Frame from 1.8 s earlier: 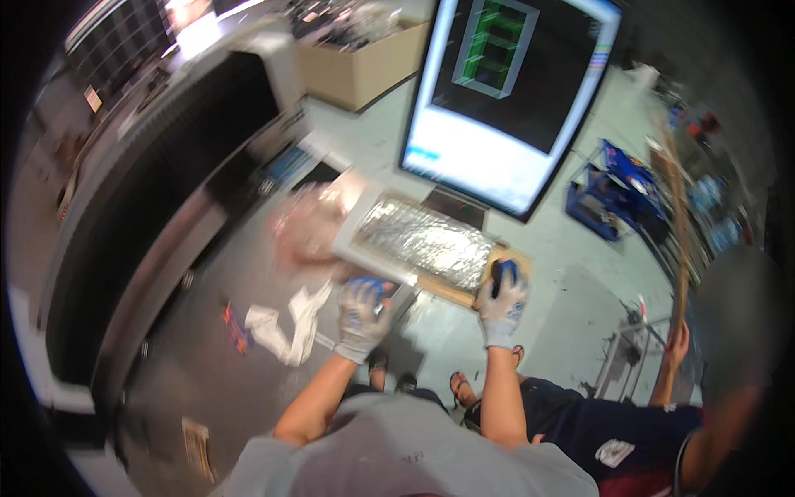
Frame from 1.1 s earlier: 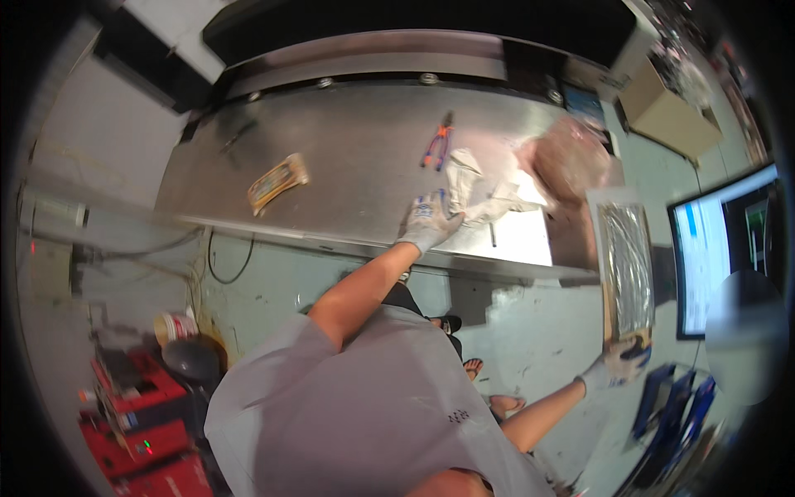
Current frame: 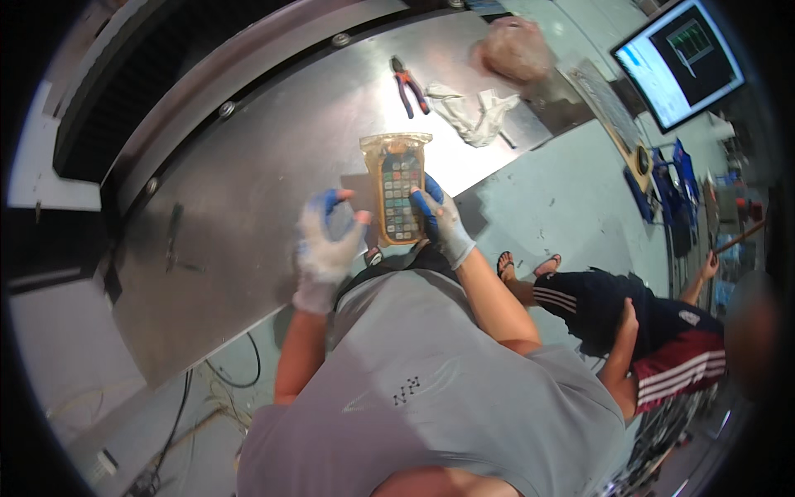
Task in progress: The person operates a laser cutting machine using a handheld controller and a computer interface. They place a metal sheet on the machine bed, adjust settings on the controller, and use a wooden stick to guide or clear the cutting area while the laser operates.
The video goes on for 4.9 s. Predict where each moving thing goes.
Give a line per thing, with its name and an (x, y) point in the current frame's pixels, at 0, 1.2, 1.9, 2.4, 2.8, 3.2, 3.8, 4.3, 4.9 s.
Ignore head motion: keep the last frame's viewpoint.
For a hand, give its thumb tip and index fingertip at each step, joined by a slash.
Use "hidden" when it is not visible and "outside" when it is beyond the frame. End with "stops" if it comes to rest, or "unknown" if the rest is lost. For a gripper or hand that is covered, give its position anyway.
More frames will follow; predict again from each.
handheld controller in a yellowed plastic cover: (399, 190) (388, 194) (385, 195) (389, 196) (365, 194) (353, 175) (354, 165) stops
right hand: (409, 189)/(401, 175) (391, 184)/(389, 181) (385, 188)/(386, 190) (395, 181)/(388, 180) (368, 209)/(366, 183) (368, 194)/(365, 166) stops

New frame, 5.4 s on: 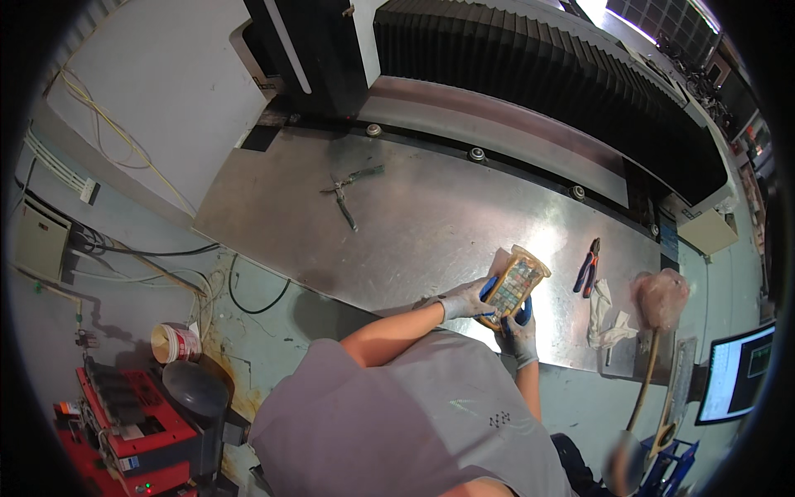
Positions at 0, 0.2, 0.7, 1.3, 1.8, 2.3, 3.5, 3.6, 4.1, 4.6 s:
handheld controller in a yellowed plastic cover: (513, 287) (513, 287) (512, 287) (513, 287) (512, 288) (513, 289) (513, 293) (512, 289) (501, 296) (489, 294)
right hand: (504, 312)/(520, 291) (505, 311)/(519, 290) (505, 314)/(516, 292) (505, 313)/(519, 289) (505, 317)/(519, 292) (504, 316)/(517, 292) (505, 318)/(519, 295) (504, 317)/(519, 295) (505, 309)/(504, 302) (495, 306)/(494, 301)

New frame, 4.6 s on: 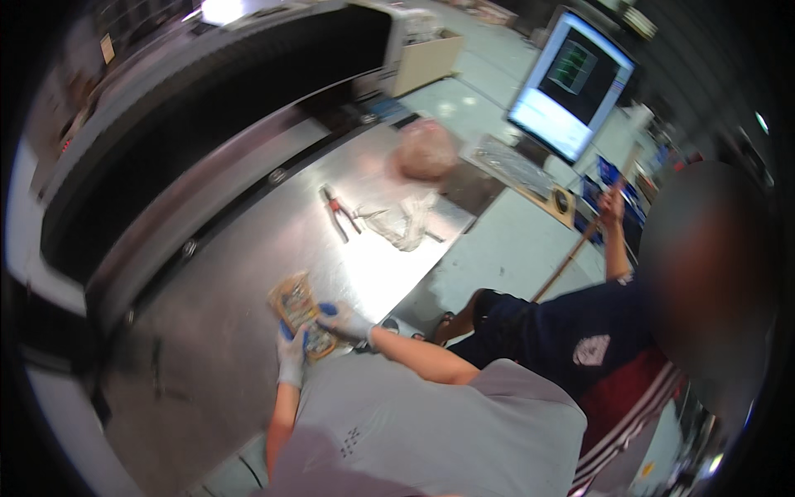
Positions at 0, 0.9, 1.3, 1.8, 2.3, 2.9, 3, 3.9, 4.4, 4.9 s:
left hand: (306, 324)/(298, 312) (304, 326)/(289, 320) (290, 386)/(270, 377) stops
right hand: (316, 319)/(314, 314) (322, 304)/(318, 303) (322, 304)/(320, 304) (322, 298)/(324, 307) (317, 287)/(317, 303) (314, 288)/(313, 303) (314, 289)/(315, 302) (316, 292)/(317, 300) stops

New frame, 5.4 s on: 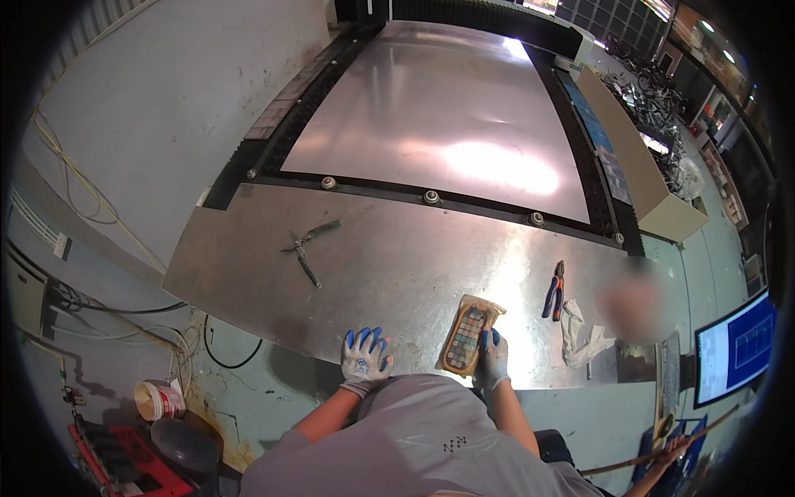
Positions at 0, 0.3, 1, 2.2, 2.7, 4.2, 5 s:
left hand: (390, 359)/(387, 340) (389, 358)/(386, 340) (380, 403)/(376, 402) (386, 387)/(384, 383) (379, 381)/(377, 380) (384, 430)/(401, 396) (370, 392)/(387, 367)
right hand: (486, 329)/(479, 333) (487, 326)/(478, 329) (484, 325)/(481, 324) (482, 327)/(482, 323) (481, 328)/(481, 325) (504, 356)/(517, 347) (503, 359)/(514, 351)

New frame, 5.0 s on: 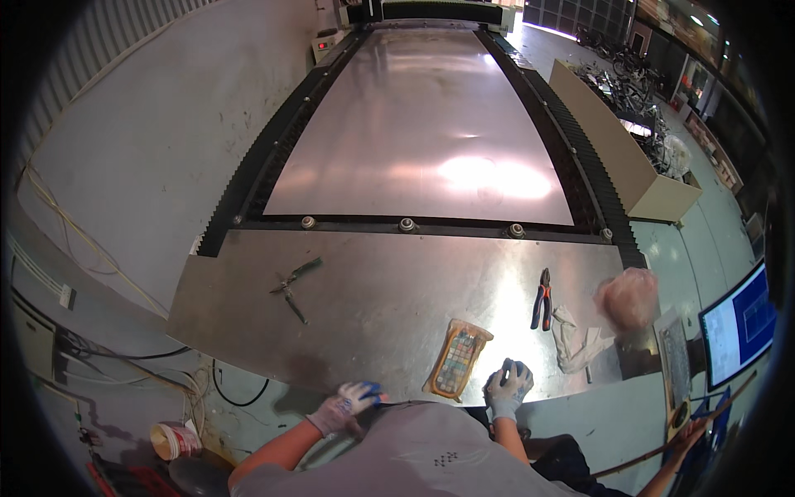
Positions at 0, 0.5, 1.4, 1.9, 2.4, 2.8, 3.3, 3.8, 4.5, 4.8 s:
left hand: (369, 419)/(382, 394) (366, 385)/(358, 367) (366, 385)/(358, 368) stops

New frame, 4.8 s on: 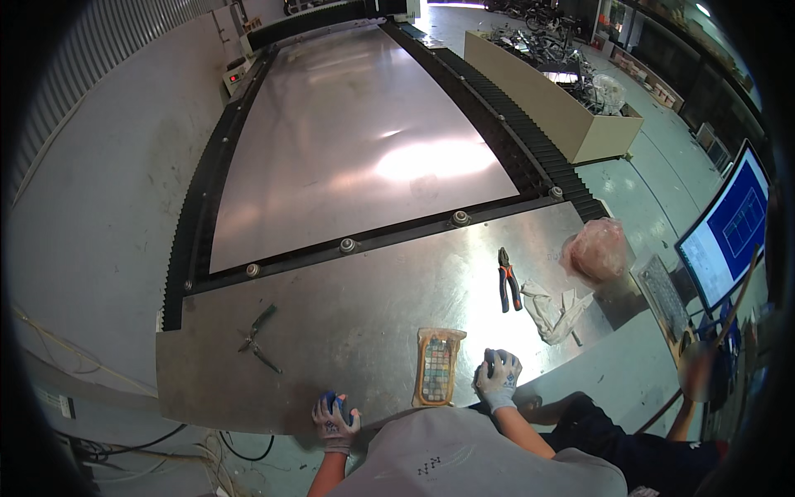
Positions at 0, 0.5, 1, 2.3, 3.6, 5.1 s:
handheld controller in a yellowed plastic cover: (437, 368) (437, 368) (437, 368) (435, 362) (429, 364) (708, 333)
left hand: (353, 413)/(343, 400) (351, 413)/(340, 398) (347, 405)/(331, 393) (437, 379)/(394, 345) (435, 377)/(390, 358) (704, 345)/(698, 325)
right hand: (484, 366)/(492, 354) (482, 366)/(490, 352) (476, 364)/(482, 351) (471, 375)/(474, 359) (530, 340)/(521, 321) (700, 341)/(687, 334)

